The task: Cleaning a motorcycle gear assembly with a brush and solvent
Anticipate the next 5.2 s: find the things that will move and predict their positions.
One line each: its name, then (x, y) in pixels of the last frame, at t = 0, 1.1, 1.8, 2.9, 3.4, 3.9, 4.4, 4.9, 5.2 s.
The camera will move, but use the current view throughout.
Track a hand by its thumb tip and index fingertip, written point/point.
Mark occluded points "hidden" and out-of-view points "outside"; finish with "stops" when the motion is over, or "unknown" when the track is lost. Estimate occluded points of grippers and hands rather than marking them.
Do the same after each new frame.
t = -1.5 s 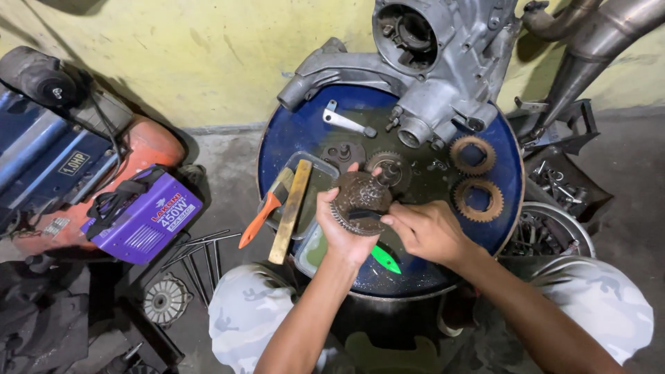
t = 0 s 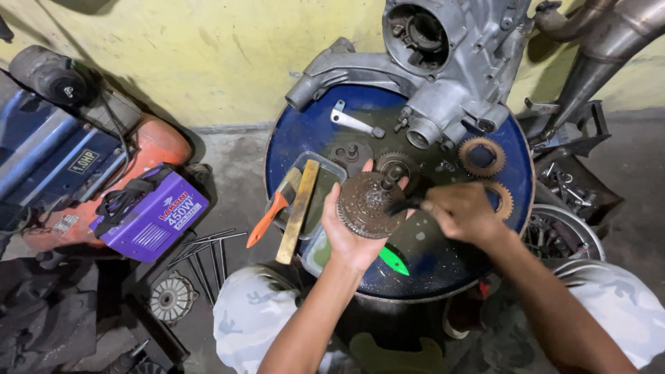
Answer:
metal gear cluster with shaft: (371, 203) (377, 202) (377, 206) (414, 232) stops
small black cleaning brush: (407, 205) (407, 211) (437, 170) (421, 190) (411, 208) (404, 214) (417, 197) stops
left hand: (335, 185)/(368, 163) (351, 193)/(373, 162) (351, 197)/(378, 167) (390, 197)/(428, 197) (398, 205)/(426, 209) (395, 203)/(425, 208) (394, 201)/(429, 202) stops
right hand: (423, 201)/(438, 216) (419, 207)/(429, 218) (443, 179)/(456, 196) (429, 183)/(439, 192) (422, 205)/(435, 214) (409, 204)/(429, 215) (418, 190)/(431, 205) (427, 193)/(439, 203) (426, 190)/(435, 196)

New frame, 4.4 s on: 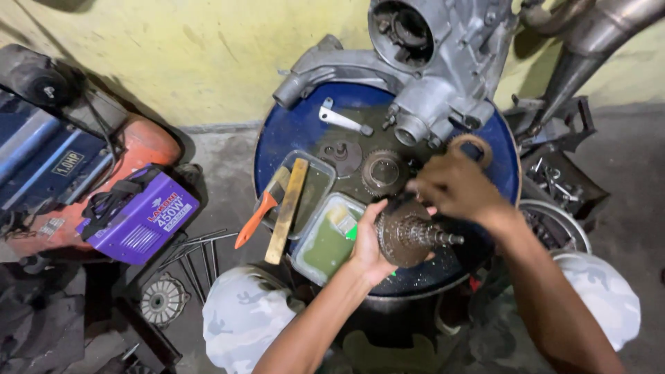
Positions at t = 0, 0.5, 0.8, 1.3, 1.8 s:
metal gear cluster with shaft: (409, 235) (410, 234) (408, 233) (398, 228) (403, 235)
small black cleaning brush: (406, 194) (412, 198) (410, 197) (416, 182) (406, 182)
right hand: (407, 187)/(420, 202) (416, 190)/(429, 200) (416, 187)/(425, 193) (419, 180)/(427, 197) (412, 181)/(437, 198)

